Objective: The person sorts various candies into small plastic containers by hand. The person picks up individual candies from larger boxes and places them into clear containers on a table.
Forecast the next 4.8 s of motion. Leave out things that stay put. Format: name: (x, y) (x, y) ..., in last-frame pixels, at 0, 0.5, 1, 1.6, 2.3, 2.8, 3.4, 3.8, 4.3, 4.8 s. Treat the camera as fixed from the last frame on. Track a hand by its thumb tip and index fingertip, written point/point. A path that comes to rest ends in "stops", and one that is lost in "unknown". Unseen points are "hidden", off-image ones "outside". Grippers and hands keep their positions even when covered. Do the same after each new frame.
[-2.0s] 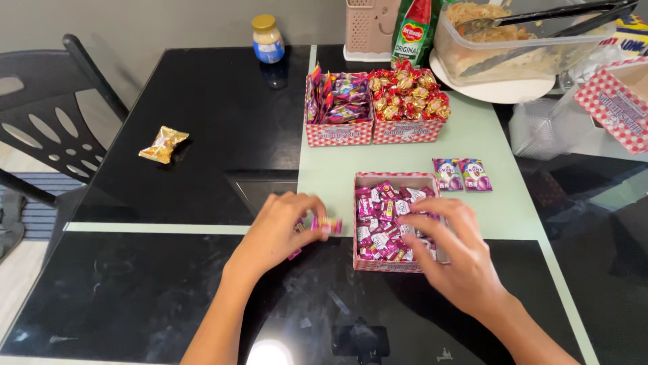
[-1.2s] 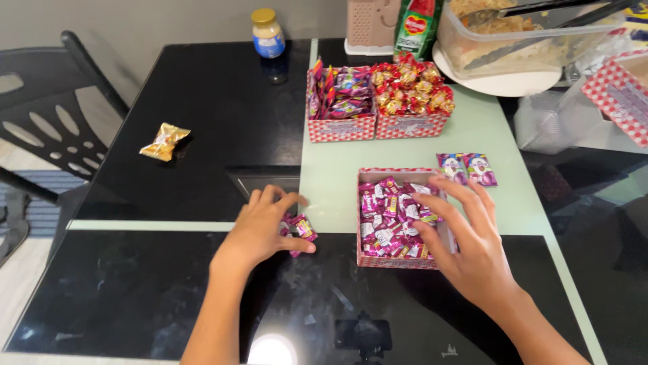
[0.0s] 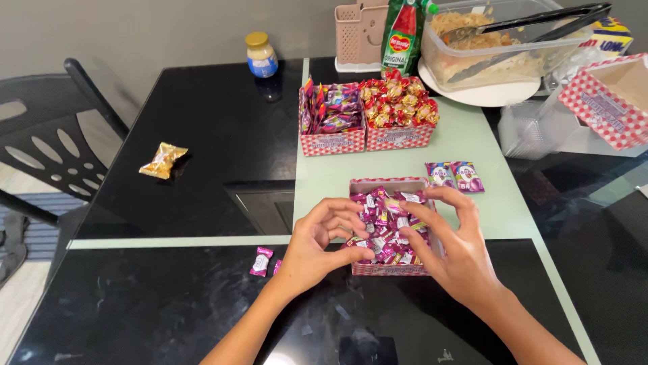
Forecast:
small purple wrapped candy: (262, 261) (262, 261) (262, 261) (262, 261) (262, 261) (279, 239) hidden hidden hidden hidden
small purple wrapped candy: (277, 268) (277, 268) (275, 261) (281, 253) (281, 253) (285, 250) hidden hidden hidden hidden
gold foil candy packet: (164, 160) (164, 160) (164, 160) (164, 160) (164, 160) (164, 160) (164, 160) (164, 160) (186, 161) (276, 156)
red checkered box of small purple candies: (392, 227) (392, 227) (392, 227) (392, 227) (392, 227) (392, 227) (389, 230) (384, 226) (383, 225) (378, 230)
left hand: (368, 256)/(362, 210) (297, 292)/(303, 225) (290, 282)/(294, 244) (269, 275)/(268, 246) (242, 287)/(256, 244) (291, 265)/(291, 253) (384, 249)/(391, 230) (319, 237)/(299, 157) (214, 175)/(183, 167) (271, 178)/(277, 172)
right hand: (406, 234)/(408, 207) (401, 240)/(404, 227) (396, 225)/(398, 216) (407, 224)/(411, 221) (408, 207)/(401, 201) (421, 197)/(410, 195) (437, 189)/(433, 174) (426, 196)/(417, 178) (424, 201)/(403, 198) (420, 201)/(409, 188)

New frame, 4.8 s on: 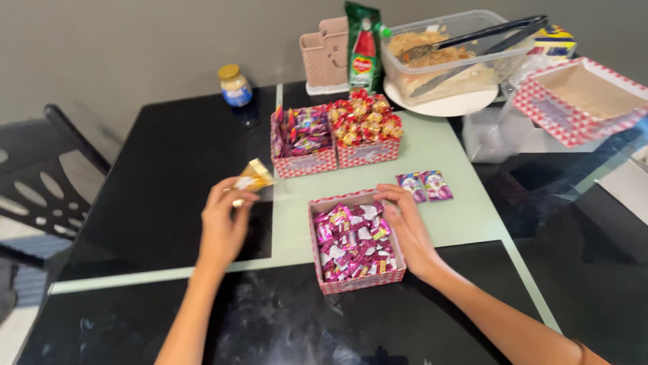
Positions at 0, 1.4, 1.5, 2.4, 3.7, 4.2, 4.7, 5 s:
gold foil candy packet: (252, 179) (409, 160) stops
red checkered box of small purple candies: (356, 241) (348, 244) (345, 236) (238, 162) (246, 149) stops
stack of clear plastic containers: (490, 136) (490, 136) (490, 136) (490, 136) (490, 136) (490, 136) (436, 142) (317, 206)
left hand: (248, 201)/(253, 195) (282, 211)/(269, 196) (295, 221)/(280, 197) (206, 162)/(203, 153) (215, 150)/(214, 142) (195, 142)/(204, 144) (201, 180)/(200, 179) (310, 231)/(272, 172)
right hand: (388, 210)/(378, 198) (380, 227)/(386, 203) (375, 221)/(381, 203) (351, 254)/(347, 244) (350, 258)/(346, 246) (470, 150)/(482, 123) (441, 177)/(443, 159) (345, 227)/(338, 215)

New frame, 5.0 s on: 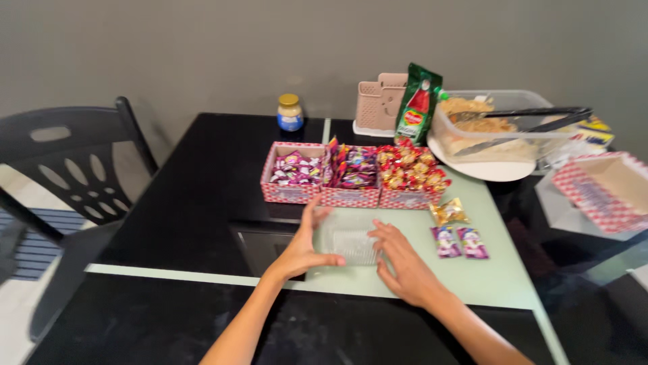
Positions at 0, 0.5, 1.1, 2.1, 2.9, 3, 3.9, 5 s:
stack of clear plastic containers: (350, 236) (348, 233) (350, 231) (227, 190) stops
single clear plastic container: hidden hidden (352, 239) (361, 226) (305, 219) (302, 221) (324, 229) (332, 238)
red and gold wrapped chocolate: hidden hidden hidden hidden hidden hidden (436, 183) (326, 229)
left hand: (345, 259)/(317, 195) (344, 260)/(332, 212) (352, 265)/(332, 208) (248, 199)/(200, 192) (318, 239)/(278, 189) (313, 249)/(280, 187) (325, 254)/(310, 209) (341, 264)/(315, 200)
right hand: (380, 263)/(376, 249) (367, 252)/(364, 246) (375, 248)/(370, 237) (383, 238)/(377, 230) (323, 236)/(317, 229) (322, 236)/(316, 229) (436, 196)/(435, 178) (338, 234)/(335, 231)

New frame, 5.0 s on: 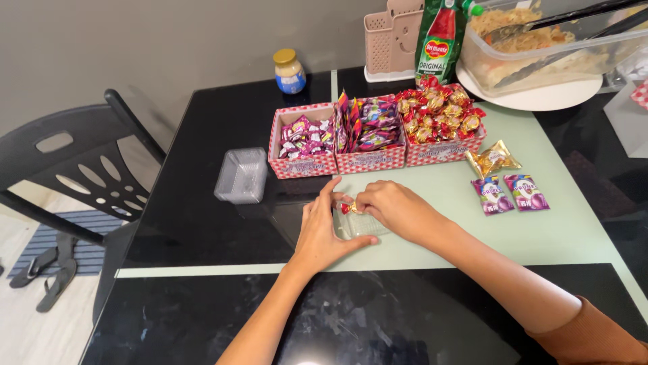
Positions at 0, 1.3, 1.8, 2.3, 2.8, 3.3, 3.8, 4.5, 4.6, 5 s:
single clear plastic container: (361, 216) (368, 216) (368, 216) (378, 217) (379, 215) (380, 214) (378, 215) (371, 217) (371, 217) (378, 215)
red and gold wrapped chocolate: (353, 208) (364, 210) (357, 220) stops
red and gold wrapped chocolate: hidden hidden hidden hidden hidden hidden (446, 129) (369, 221) stops
left hand: (376, 244)/(336, 176) (380, 244)/(353, 179) (378, 243)/(350, 178) (381, 247)/(353, 183) (377, 244)/(358, 222) (375, 242)/(356, 217) (374, 243)/(355, 218) (376, 245)/(355, 212) (376, 247)/(361, 212) (374, 246)/(362, 217)
right hand: (369, 210)/(364, 208) (362, 219)/(368, 207) (357, 219)/(354, 210) (388, 190)/(385, 186) (455, 134)/(446, 121) (459, 130)/(458, 125) (449, 133)/(446, 123) (366, 224)/(369, 215) (371, 220)/(369, 212) (419, 146)/(412, 136)

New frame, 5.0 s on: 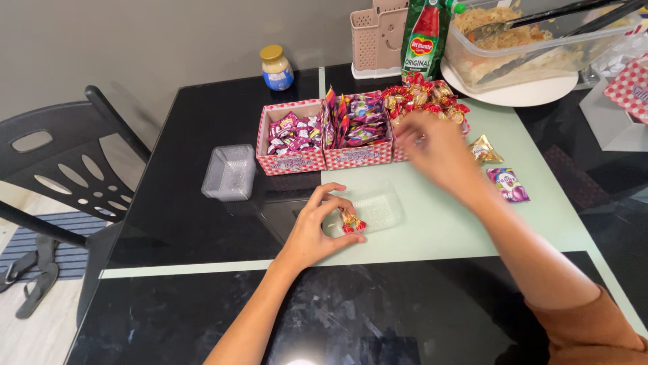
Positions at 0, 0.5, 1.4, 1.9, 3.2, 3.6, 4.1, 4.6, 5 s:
red and gold wrapped chocolate: hidden (425, 122) (357, 214) stops
red and gold wrapped chocolate: hidden hidden hidden hidden (383, 205) (371, 212) (372, 216) (370, 215) (366, 218)
left hand: (362, 241)/(350, 213) (363, 242)/(349, 213) (361, 242)/(348, 212) (362, 245)/(359, 213) (360, 243)/(358, 212) (361, 243)/(358, 212) (360, 242)/(358, 212) (360, 243)/(357, 211) (361, 246)/(363, 207)
right hand: (406, 141)/(399, 131) (422, 135)/(420, 123) (357, 222)/(362, 212) (366, 215)/(359, 205) (392, 208)/(382, 195) (375, 203)/(375, 196) (380, 216)/(365, 209) (379, 218)/(372, 210) (372, 216)/(351, 192)

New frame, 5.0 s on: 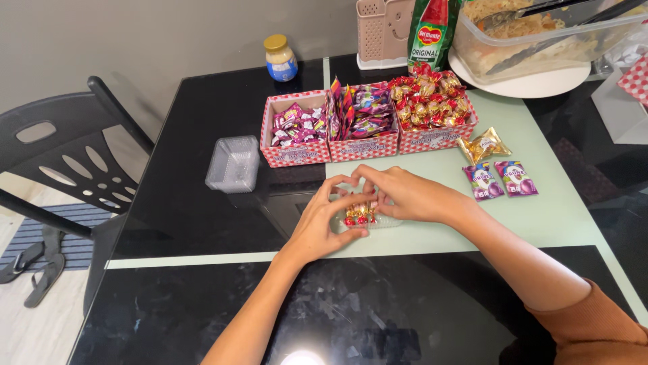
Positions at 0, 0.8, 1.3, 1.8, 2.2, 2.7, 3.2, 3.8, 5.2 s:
single clear plastic container: (370, 208) (369, 204) (363, 199) stops
red and gold wrapped chocolate: (356, 213) (355, 211) (351, 205) stops
red and gold wrapped chocolate: (363, 211) (362, 209) (358, 204) stops
red and gold wrapped chocolate: (372, 211) (369, 209) (364, 202) stops
purple grape candy sachet: hidden (365, 127) (380, 121) (365, 186) stops
purple grape candy sachet: hidden hidden hidden hidden hidden hidden (366, 127) (367, 130) (380, 187)
left hand: (366, 239)/(369, 200) (365, 238)/(369, 203) (363, 231)/(362, 198) (362, 225)/(358, 192) stops
right hand: (378, 210)/(357, 185) (379, 122)/(373, 101) (382, 124)/(386, 118) (365, 180)/(364, 173) (363, 177)/(361, 172) (367, 177)/(361, 156) (382, 137)/(376, 115) (377, 139)/(374, 123) (376, 178)/(379, 152)

